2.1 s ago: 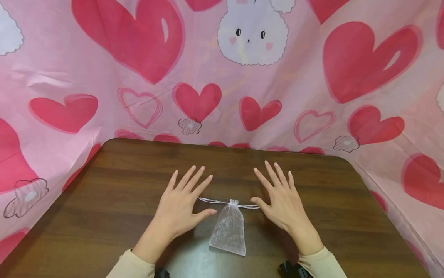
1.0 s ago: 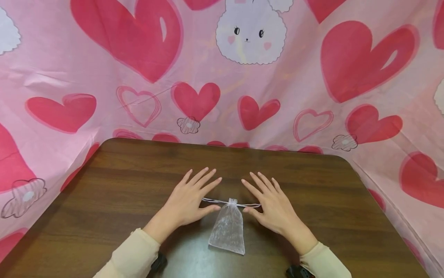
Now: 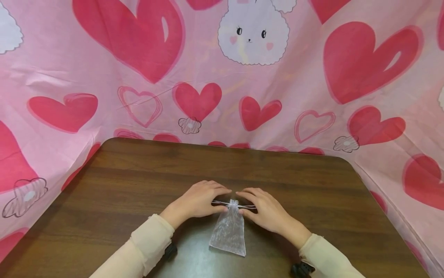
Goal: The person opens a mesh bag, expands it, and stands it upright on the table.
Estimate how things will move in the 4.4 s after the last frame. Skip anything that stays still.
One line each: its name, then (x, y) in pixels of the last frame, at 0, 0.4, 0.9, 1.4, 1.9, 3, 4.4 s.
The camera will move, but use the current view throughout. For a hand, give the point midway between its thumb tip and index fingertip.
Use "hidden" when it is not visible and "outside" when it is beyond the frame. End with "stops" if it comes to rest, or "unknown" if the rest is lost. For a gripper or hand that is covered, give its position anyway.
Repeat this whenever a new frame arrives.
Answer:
white sheer mesh drawstring bag: (230, 229) (230, 230) (229, 233) (226, 234) (231, 222) (233, 216) (231, 215)
right hand: (237, 204) (236, 210) (236, 213) (237, 210) (239, 201) (240, 199) (243, 198)

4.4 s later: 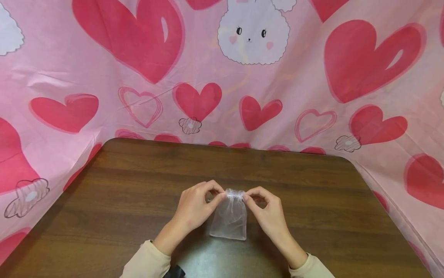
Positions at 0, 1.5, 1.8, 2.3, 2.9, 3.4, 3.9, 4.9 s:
left hand: (225, 198) (216, 196) (215, 197) (215, 196) (214, 197) (213, 197) (216, 200) (212, 201)

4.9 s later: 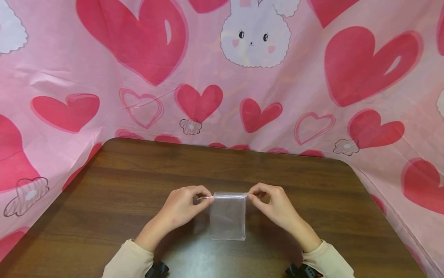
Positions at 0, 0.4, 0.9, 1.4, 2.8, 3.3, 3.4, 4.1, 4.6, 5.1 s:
white sheer mesh drawstring bag: (228, 216) (228, 216) (228, 216) (225, 213) (234, 192) (229, 186) (229, 186) (234, 180) (243, 197) (230, 197)
left hand: (213, 202) (213, 201) (213, 199) (213, 196) (221, 199) (216, 193) (216, 194) (217, 193) (223, 199) (215, 194)
right hand: (249, 199) (250, 200) (246, 199) (242, 205) (246, 197) (239, 204) (239, 204) (242, 200) (248, 196) (247, 197)

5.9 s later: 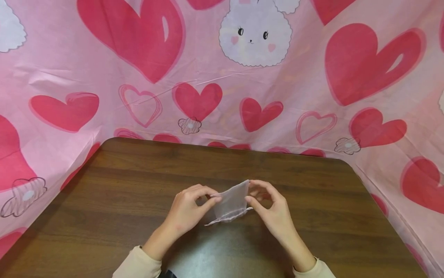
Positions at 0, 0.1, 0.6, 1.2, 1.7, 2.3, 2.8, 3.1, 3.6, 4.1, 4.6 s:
white sheer mesh drawstring bag: (232, 203) (232, 207) (233, 209) (233, 217) (230, 219) (230, 205) (232, 209) (235, 210) (230, 213) (232, 213) (231, 220)
left hand: (221, 201) (222, 203) (222, 203) (229, 205) (229, 212) (229, 206) (228, 207) (228, 206) (227, 205) (228, 209) (231, 209)
right hand: (248, 194) (246, 196) (243, 204) (239, 208) (238, 206) (236, 205) (239, 205) (240, 205) (236, 206) (239, 207) (235, 210)

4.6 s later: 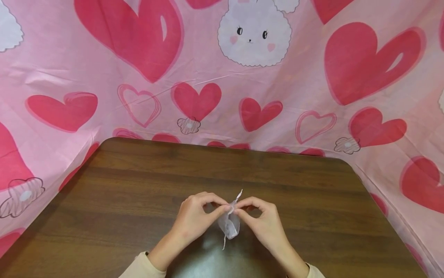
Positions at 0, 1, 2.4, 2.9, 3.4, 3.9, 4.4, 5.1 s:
white sheer mesh drawstring bag: (230, 221) (230, 217) (228, 209) (232, 206) (224, 213) (224, 216) (226, 206) (224, 209)
left hand: (230, 210) (226, 205) (220, 200) (225, 204) (220, 209) (216, 206) (223, 208) (215, 204)

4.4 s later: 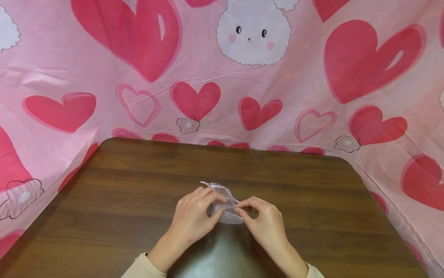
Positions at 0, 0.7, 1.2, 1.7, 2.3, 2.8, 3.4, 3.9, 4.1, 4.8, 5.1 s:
white sheer mesh drawstring bag: (226, 206) (224, 209) (228, 206) (229, 206) (226, 216) (223, 215) (228, 210) (226, 216) (225, 213) stops
left hand: (223, 208) (215, 204) (219, 203) (216, 201) (222, 206) (221, 206) (231, 211) (227, 208) (225, 208) (221, 207) (225, 208)

